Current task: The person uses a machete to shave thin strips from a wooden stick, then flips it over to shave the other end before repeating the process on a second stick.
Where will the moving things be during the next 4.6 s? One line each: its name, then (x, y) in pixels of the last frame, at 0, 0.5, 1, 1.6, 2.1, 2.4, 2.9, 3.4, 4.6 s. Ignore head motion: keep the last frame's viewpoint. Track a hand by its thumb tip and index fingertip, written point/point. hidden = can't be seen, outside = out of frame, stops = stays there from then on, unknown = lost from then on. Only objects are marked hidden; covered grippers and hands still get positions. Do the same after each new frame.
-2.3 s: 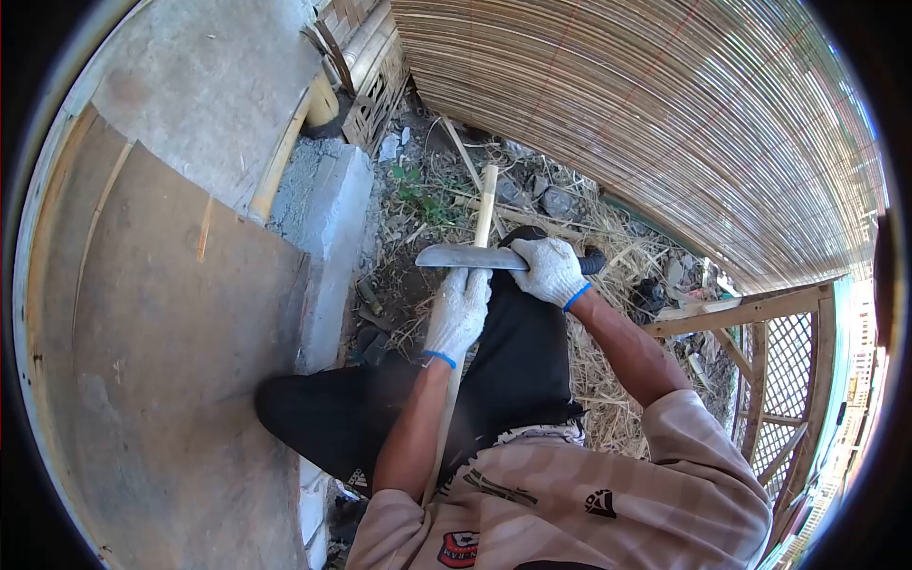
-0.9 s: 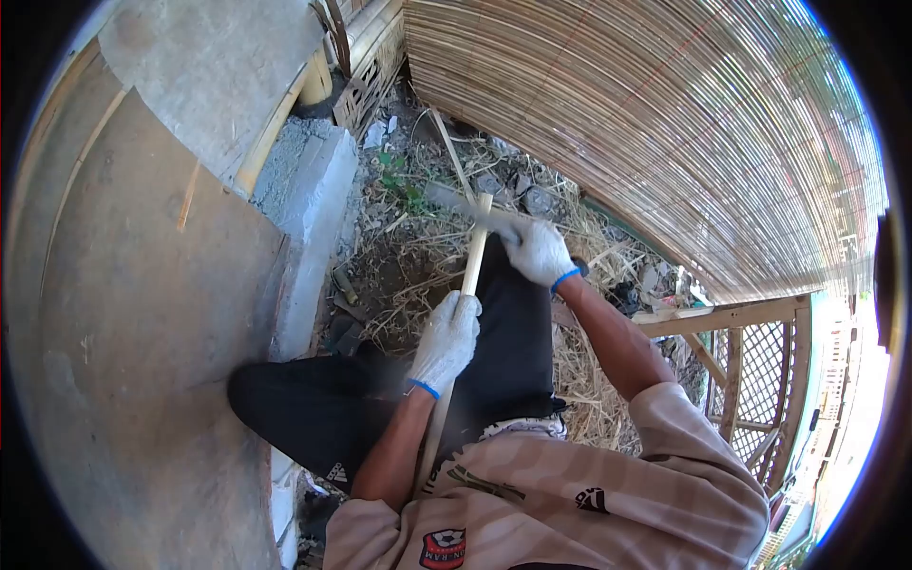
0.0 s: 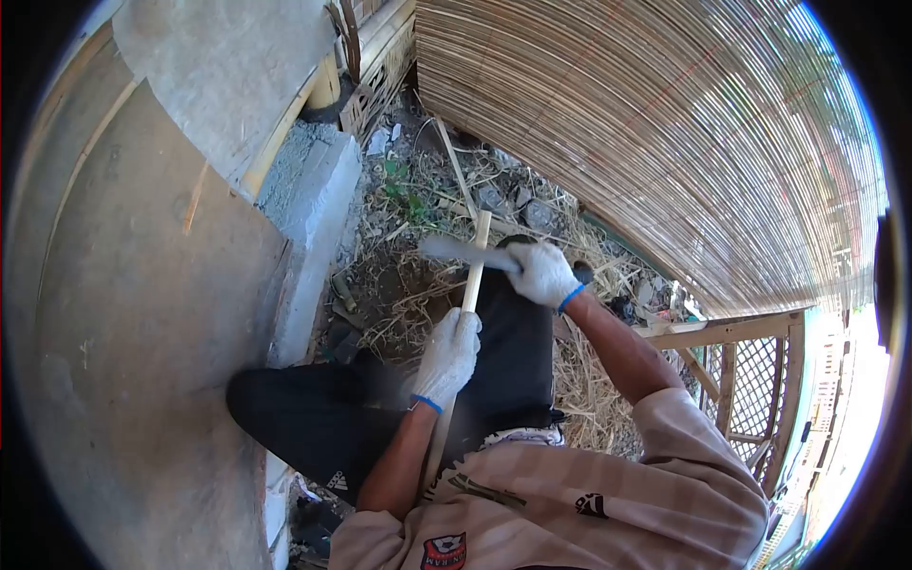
machete with a curved black handle: (494, 258) (503, 240) (519, 213) (524, 229) (514, 239) (508, 242) (505, 244) (506, 245) (482, 256)
long flat bamboo stick: (459, 349) (462, 347) (453, 340) (432, 365) (431, 357) (456, 332) (449, 315) (430, 314) (464, 295)
left hand: (473, 312)/(476, 331) (477, 320)/(481, 336) (462, 318)/(472, 338) (431, 385)/(438, 392) (435, 397)/(431, 415) (464, 335)/(467, 354) (455, 325)/(461, 329) (430, 370)/(439, 381) (474, 299)/(472, 312)
right hand: (508, 267)/(508, 258) (515, 258)/(514, 251) (519, 236)/(522, 236) (527, 246)/(535, 245) (515, 254)/(528, 252) (505, 256)/(518, 256) (502, 262)/(518, 252) (505, 262)/(519, 261) (491, 266)/(496, 260)

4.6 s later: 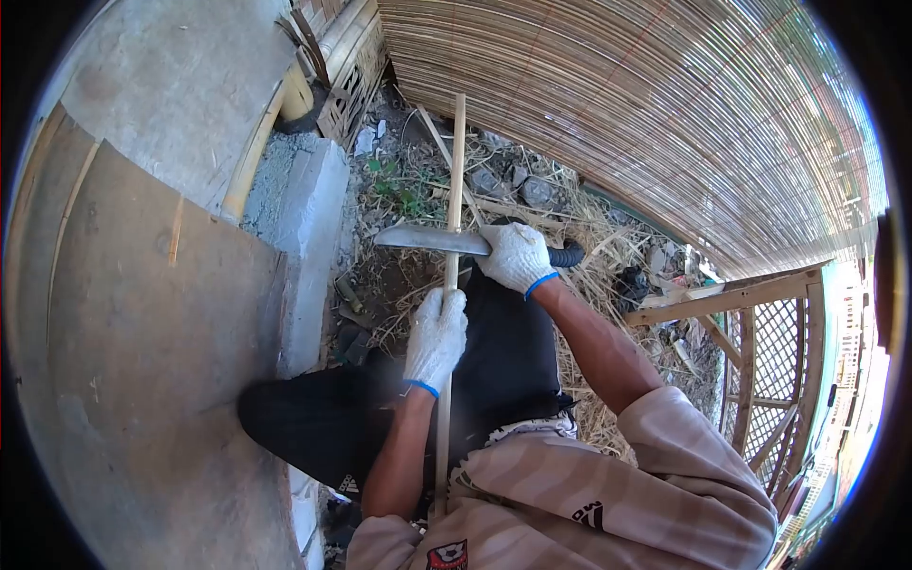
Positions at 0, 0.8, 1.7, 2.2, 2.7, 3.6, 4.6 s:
left hand: (461, 291)/(460, 304) (467, 264)/(465, 267) (464, 280)/(467, 290) (467, 257)/(471, 268) (468, 269)/(473, 280) stops

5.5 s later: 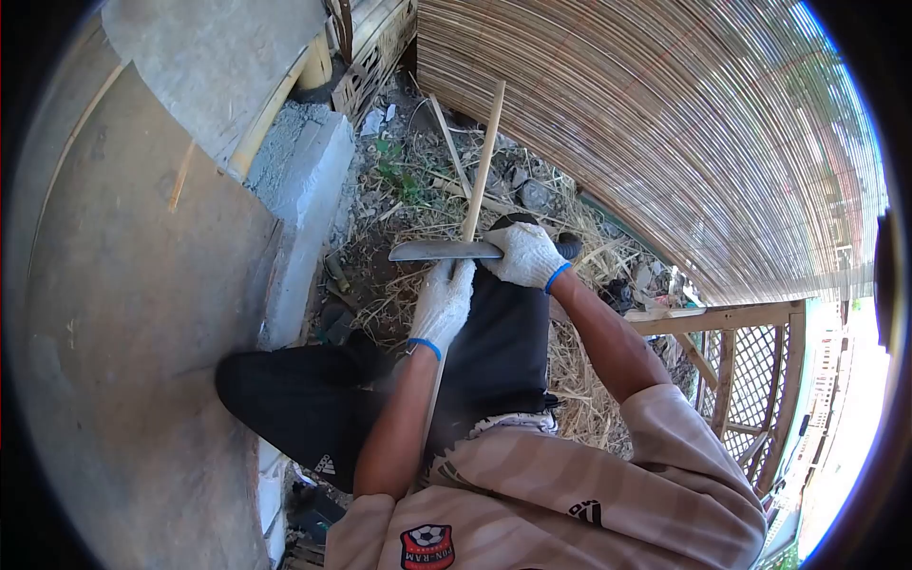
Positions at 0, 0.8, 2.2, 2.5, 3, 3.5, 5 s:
machete with a curved black handle: (477, 249) (528, 184) (492, 203) (493, 200) (529, 190) (533, 162) (496, 246)
long flat bamboo stick: (457, 278) (464, 291) (473, 281) (465, 287) (464, 282) (484, 278) (469, 272)
left hand: (468, 258)/(473, 272) (464, 302)/(465, 324) (479, 290)/(476, 304) (472, 303)/(470, 317) (466, 322)/(462, 340) (470, 336)/(472, 354) (468, 309)/(474, 323)
right hand: (486, 259)/(494, 253) (510, 192)/(517, 201) (493, 222)/(498, 220) (494, 220)/(498, 218) (519, 197)/(521, 206) (506, 174)/(511, 197) (504, 257)/(514, 251)

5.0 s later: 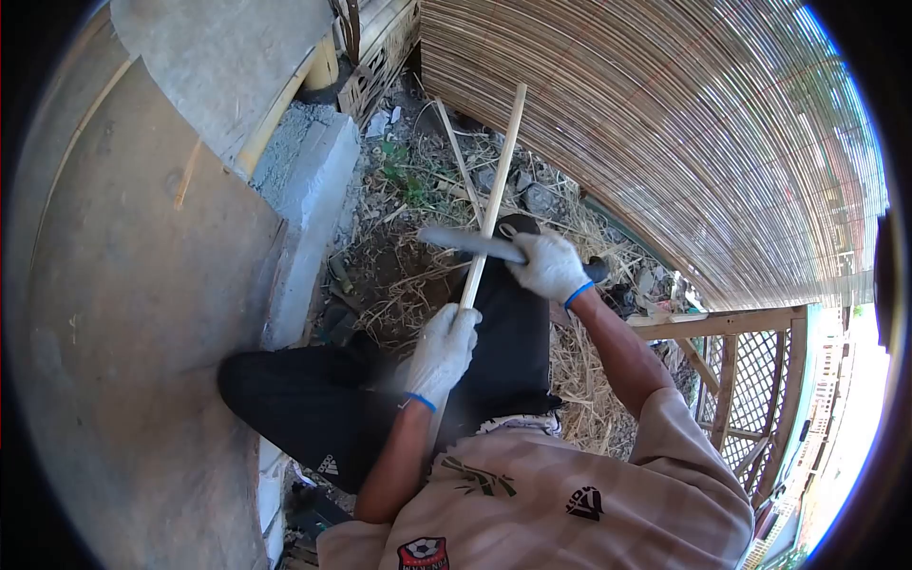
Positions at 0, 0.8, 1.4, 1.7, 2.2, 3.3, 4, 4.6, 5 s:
machete with a curved black handle: (502, 249) (537, 205) (468, 282) (550, 206) (493, 228) (457, 271) (447, 270) (469, 239) (451, 283)
long flat bamboo stick: (475, 275) (471, 278) (456, 266) (455, 272) (466, 278) (444, 282) (433, 280) (447, 299) (433, 300)
left hand: (473, 312)/(479, 325) (460, 324)/(469, 319) (456, 301)/(462, 302) (454, 328)/(461, 312) (459, 332)/(463, 314) (439, 336)/(454, 347) (432, 331)/(444, 347) (445, 356)/(453, 370) (435, 345)/(446, 362)
right hand: (509, 260)/(519, 255) (526, 210)/(529, 219) (487, 278)/(488, 268) (536, 209)/(542, 218) (504, 245)/(516, 243) (473, 282)/(478, 268) (462, 287)/(472, 275) (471, 262)/(484, 259) (467, 290)/(470, 278)

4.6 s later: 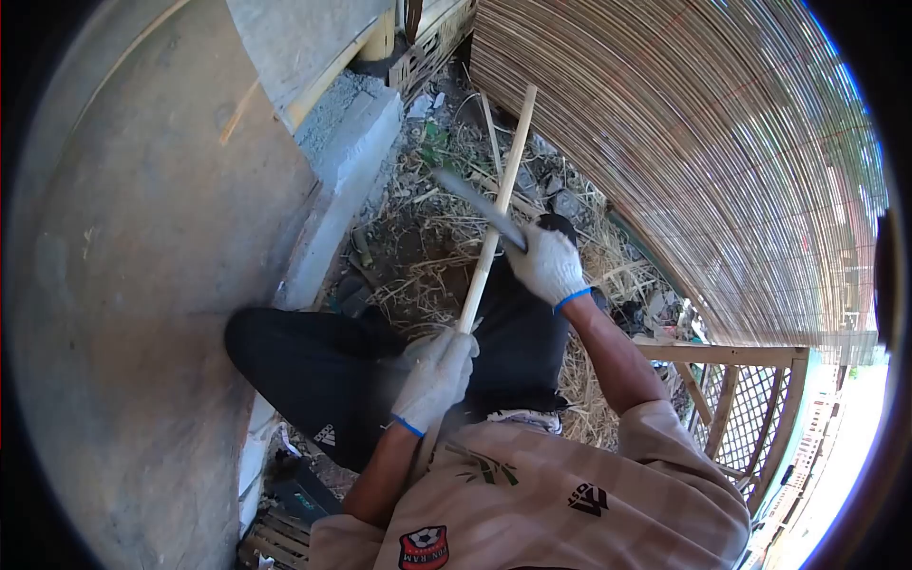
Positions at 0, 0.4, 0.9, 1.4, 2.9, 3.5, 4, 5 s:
machete with a curved black handle: (506, 227) (483, 266) (490, 257) (479, 279) (471, 271) (481, 262) (494, 231) (545, 241)
long flat bamboo stick: (480, 279) (467, 277) (471, 273) (474, 261) (463, 271) (471, 271) (467, 273) (443, 262)
left hand: (469, 335)/(475, 350) (462, 323)/(470, 341) (466, 329)/(471, 345) (464, 326)/(469, 342) (459, 327)/(464, 344) (464, 331)/(469, 348) (462, 342)/(465, 360) (415, 359)/(422, 386)
right hand: (505, 248)/(518, 248) (497, 275)/(502, 264) (502, 264)/(511, 257) (494, 282)/(506, 273) (490, 272)/(496, 265) (500, 267)/(503, 257) (507, 248)/(515, 243) (549, 227)/(526, 239)

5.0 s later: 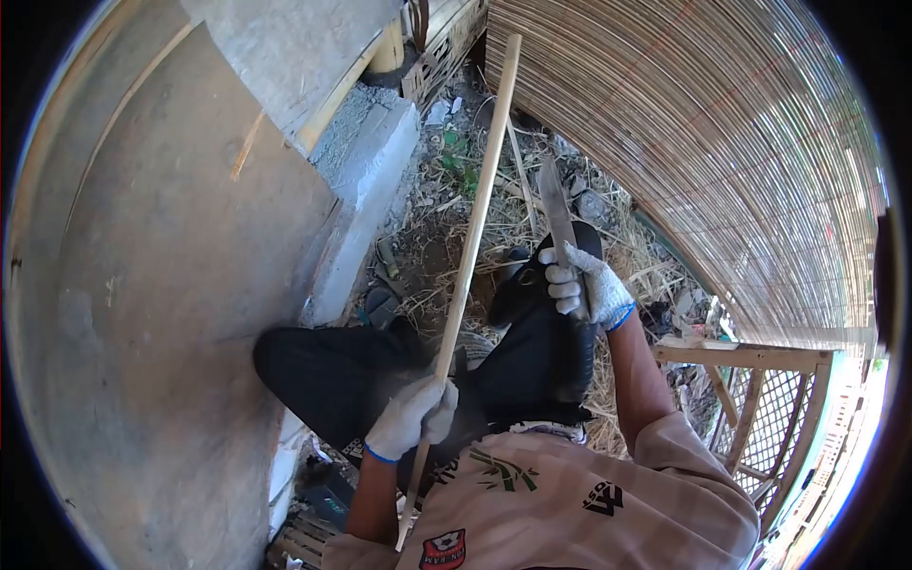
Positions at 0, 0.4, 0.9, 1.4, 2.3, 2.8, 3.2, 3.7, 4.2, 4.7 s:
machete with a curved black handle: (566, 256) (564, 266) (576, 264) (572, 266) (568, 262) (532, 271) (445, 358) (442, 337) (459, 332) (489, 233)
long flat bamboo stick: (463, 282) (461, 275) (453, 277) (480, 271) (456, 288) (441, 298) (440, 299) (450, 299) (468, 299) (477, 304)
left hand: (438, 379)/(445, 405) (443, 303)/(457, 295) (435, 287)/(453, 311) (461, 304)/(481, 300) (443, 329)/(464, 349) (431, 345)/(457, 346) (430, 365)/(445, 376) (440, 369)/(452, 380) (458, 373)/(475, 384) (466, 379)/(481, 392)
right hand: (569, 242)/(546, 255) (570, 242)/(538, 249) (593, 238)/(556, 248) (587, 232)/(553, 243) (581, 232)/(546, 241) (551, 263)/(512, 285) (461, 377)/(451, 308) (462, 363)/(439, 311) (487, 352)/(457, 308) (511, 254)/(498, 213)

